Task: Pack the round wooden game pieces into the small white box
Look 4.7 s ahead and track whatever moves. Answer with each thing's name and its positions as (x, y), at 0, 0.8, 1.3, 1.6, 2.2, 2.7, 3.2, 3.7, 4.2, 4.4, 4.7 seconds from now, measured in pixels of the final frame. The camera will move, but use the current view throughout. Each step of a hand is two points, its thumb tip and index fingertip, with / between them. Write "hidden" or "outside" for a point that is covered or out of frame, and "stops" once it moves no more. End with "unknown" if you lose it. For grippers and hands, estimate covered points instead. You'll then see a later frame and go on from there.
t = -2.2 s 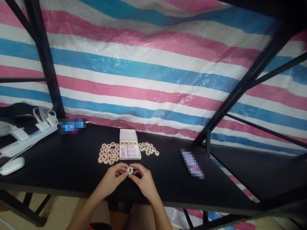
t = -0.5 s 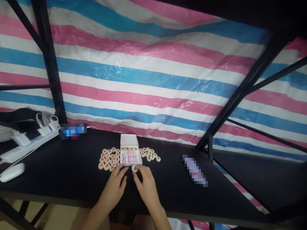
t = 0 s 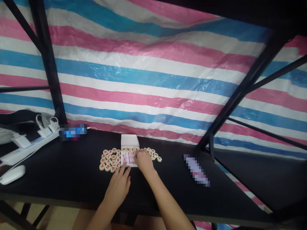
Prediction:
round wooden piece with black character: (150, 159) (150, 159) (151, 163) (146, 172) (133, 176) stops
left hand: (128, 176)/(132, 167) (128, 178)/(133, 177) (129, 180)/(134, 181) (130, 180)/(134, 181) (131, 174)/(133, 181) (132, 177)/(132, 184) stops
right hand: (137, 154)/(137, 154) (150, 165)/(148, 160) (153, 167)/(149, 164) (149, 175)/(146, 174) (132, 180)/(131, 173) (134, 175)/(132, 175) (134, 177)/(132, 175) (134, 176)/(132, 174) (133, 178)/(132, 174) stops

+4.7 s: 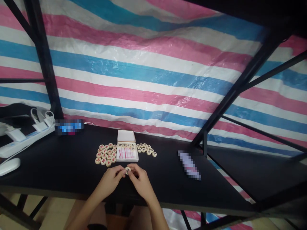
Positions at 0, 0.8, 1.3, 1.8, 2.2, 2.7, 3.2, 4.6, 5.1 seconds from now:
round wooden piece with black character: (128, 170) (127, 171) (125, 170) (127, 163) (128, 149) stops
round wooden piece with black character: (154, 154) (154, 154) (154, 154) (154, 154) (154, 154) (153, 152) (138, 164) (128, 168) (127, 169)
left hand: (126, 169)/(126, 177) (124, 170)/(128, 168) (123, 171)/(126, 169) (121, 171)/(126, 167) (123, 173)/(128, 163) (123, 173)/(127, 166) (125, 170)/(128, 171) (126, 170)/(128, 174) (124, 169)/(127, 174)
right hand: (128, 172)/(126, 168) (130, 173)/(127, 171) (129, 172)/(126, 172) (130, 164)/(129, 163) (130, 150)/(129, 151) (152, 150)/(149, 147) (140, 166)/(138, 164) (128, 168)/(126, 165) (129, 168)/(126, 165)

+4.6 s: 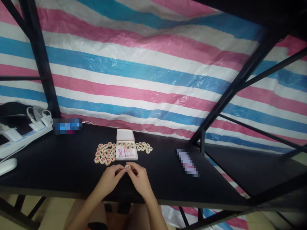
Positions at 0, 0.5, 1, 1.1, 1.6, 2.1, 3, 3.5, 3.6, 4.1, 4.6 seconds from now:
round wooden piece with black character: (128, 167) (127, 168) (128, 168) (127, 168) (127, 171) (126, 168) (124, 149) stops
round wooden piece with black character: (148, 151) (148, 151) (148, 151) (148, 151) (148, 151) (148, 151) (148, 151) (148, 151) (148, 152) (147, 156) (127, 154)
left hand: (125, 169)/(127, 173) (124, 168)/(126, 173) (124, 168)/(126, 173) (124, 167)/(126, 172) (125, 167)/(127, 172) (124, 168)/(126, 165) (122, 171)/(127, 164) (122, 171)/(127, 167) (122, 172)/(127, 168) (122, 171)/(127, 168) (120, 172)/(126, 168)
right hand: (128, 167)/(125, 164) (129, 167)/(125, 164) (128, 169)/(125, 164) (128, 169)/(125, 164) (128, 172)/(126, 171) (127, 171)/(125, 169) (125, 151)/(125, 149) (130, 146)/(129, 145) (140, 146)/(138, 144) (150, 160)/(145, 157) (129, 157)/(125, 154)

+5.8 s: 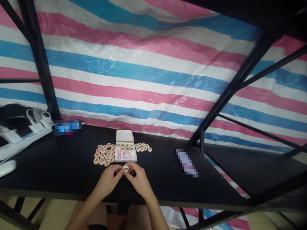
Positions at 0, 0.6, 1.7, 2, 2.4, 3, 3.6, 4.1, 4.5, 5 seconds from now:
left hand: (123, 169)/(126, 171) (122, 168)/(125, 170) (123, 171)/(124, 163) (124, 171)/(125, 165) (125, 173)/(126, 169) (124, 169)/(126, 167) (124, 173)/(126, 169) (126, 172)/(127, 170) (125, 172)/(127, 168) (124, 170)/(125, 166)
right hand: (125, 172)/(124, 167) (127, 169)/(123, 163) (128, 173)/(123, 166) (127, 173)/(124, 169) (131, 173)/(126, 168) (128, 170)/(125, 168) (127, 174)/(125, 169) (129, 173)/(127, 172) (129, 173)/(128, 174) (127, 172)/(124, 168)

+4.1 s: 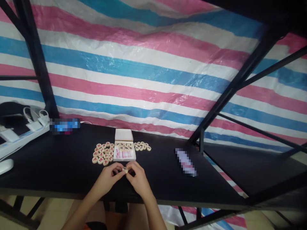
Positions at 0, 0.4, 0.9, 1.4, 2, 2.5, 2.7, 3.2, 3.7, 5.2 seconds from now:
round wooden piece with black character: (125, 171) (126, 169) (123, 168) (124, 173) (124, 163) (118, 148) stops
round wooden piece with black character: (137, 148) (137, 148) (137, 148) (137, 148) (137, 148) (137, 148) (138, 151) (140, 158) (125, 169) (125, 172)
left hand: (124, 171)/(125, 169) (124, 171)/(125, 168) (122, 170)/(123, 165) (122, 173)/(124, 172) (119, 166)/(122, 163) (119, 170)/(123, 164) (118, 169)/(122, 164) (119, 169)/(122, 167) (122, 170)/(125, 171) (122, 172)/(126, 170)
right hand: (128, 172)/(126, 172) (128, 172)/(127, 174) (125, 172)/(123, 167) (126, 174)/(125, 174) (126, 166)/(124, 159) (117, 150)/(117, 150) (124, 147)/(122, 146) (141, 160)/(138, 159) (124, 172)/(123, 167) (127, 174)/(125, 172)

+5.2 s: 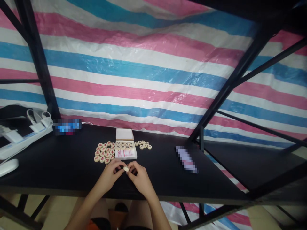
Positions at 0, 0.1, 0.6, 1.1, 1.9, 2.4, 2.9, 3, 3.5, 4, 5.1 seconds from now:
round wooden piece with black character: (126, 169) (126, 166) (126, 166) (126, 168) (125, 168) (127, 168) (131, 151) stops
round wooden piece with black character: (150, 147) (150, 147) (150, 147) (150, 147) (150, 147) (150, 147) (150, 147) (150, 147) (150, 147) (150, 151) (126, 168)
left hand: (124, 169)/(127, 167) (124, 168)/(127, 165) (124, 166)/(127, 165) (125, 168)/(127, 164) (122, 171)/(125, 169) (124, 169)/(127, 167) (122, 167)/(123, 156) (122, 168)/(124, 157) (122, 168)/(124, 158) (122, 168)/(126, 165) (124, 166)/(126, 169)
right hand: (128, 171)/(126, 170) (128, 169)/(125, 167) (126, 169)/(124, 167) (127, 170)/(125, 165) (126, 172)/(128, 174) (129, 170)/(126, 166) (132, 151)/(129, 150) (131, 152)/(129, 153) (130, 151)/(130, 151) (151, 153)/(149, 153) (127, 169)/(123, 165)

